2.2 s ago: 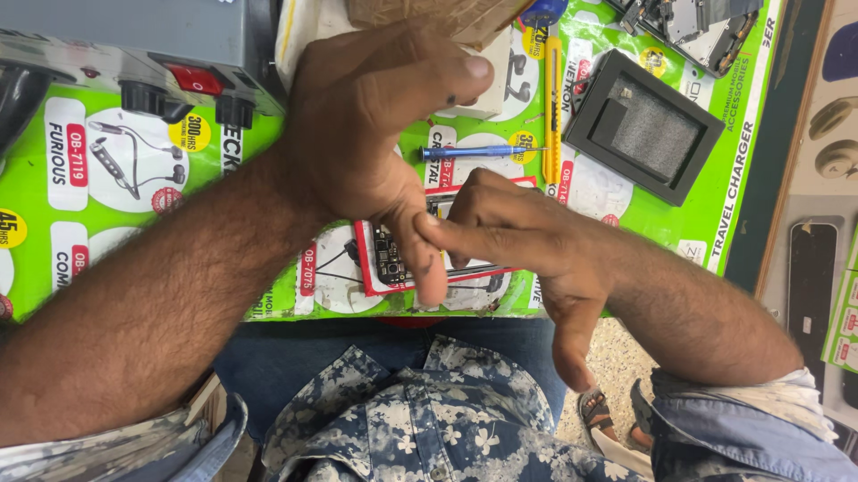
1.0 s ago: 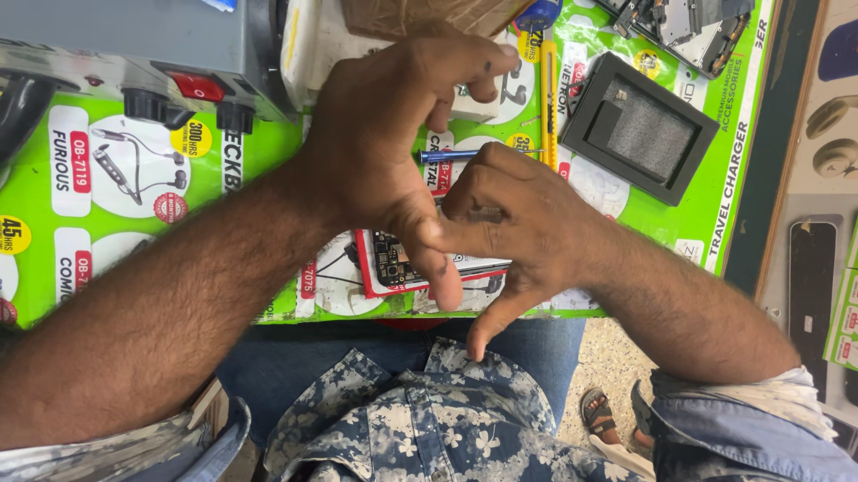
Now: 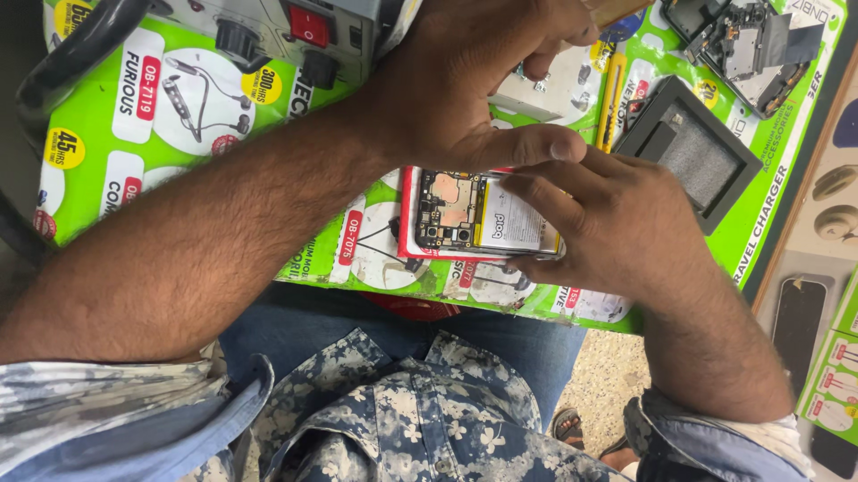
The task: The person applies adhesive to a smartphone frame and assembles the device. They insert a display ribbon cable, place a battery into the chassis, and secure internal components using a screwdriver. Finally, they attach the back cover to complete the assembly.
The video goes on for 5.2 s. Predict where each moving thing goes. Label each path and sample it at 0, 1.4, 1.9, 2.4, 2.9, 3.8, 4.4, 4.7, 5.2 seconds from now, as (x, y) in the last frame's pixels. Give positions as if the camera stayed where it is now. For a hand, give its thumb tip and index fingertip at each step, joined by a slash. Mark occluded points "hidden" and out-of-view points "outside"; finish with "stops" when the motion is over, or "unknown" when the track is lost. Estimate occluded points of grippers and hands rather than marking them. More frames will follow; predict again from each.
black Vivo smartphone with open back: (491, 213) (631, 109) (671, 67) (747, 33) (744, 26) (736, 22) stops
left hand: (555, 146)/(572, 44) (545, 86)/outside (564, 137)/outside (575, 181)/outside (570, 156)/outside (560, 162)/outside (562, 166)/outside stops
right hand: (516, 263)/(517, 183) (717, 119)/(582, 57) (603, 159)/(644, 37) (634, 120)/(694, 23) (634, 113)/(704, 4) (611, 128)/outside (599, 128)/(692, 1) (597, 130)/(692, 0) (598, 129)/(682, 5)

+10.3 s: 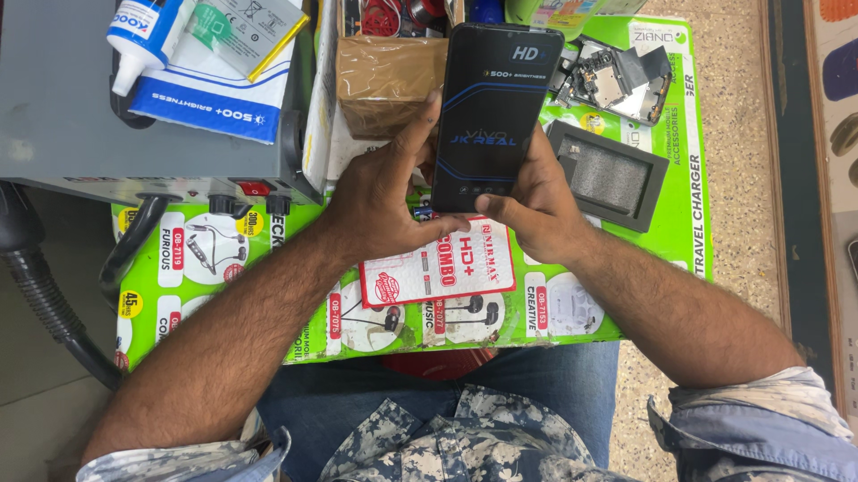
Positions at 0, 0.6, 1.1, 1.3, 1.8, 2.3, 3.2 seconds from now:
black Vivo smartphone with open back: (492, 120) (492, 121) (491, 121) (492, 121) (491, 121) (489, 124) (458, 241)
left hand: (470, 233)/(433, 99) (468, 232)/(432, 102) (467, 232)/(432, 100) (467, 233)/(432, 100) (468, 234)/(431, 102) (465, 230)/(430, 97) (369, 297)/(368, 175)
right hand: (482, 203)/(492, 110) (480, 205)/(493, 109) (480, 205)/(494, 109) (480, 205)/(492, 109) (480, 204)/(492, 111) (478, 202)/(490, 105) (495, 243)/(477, 217)

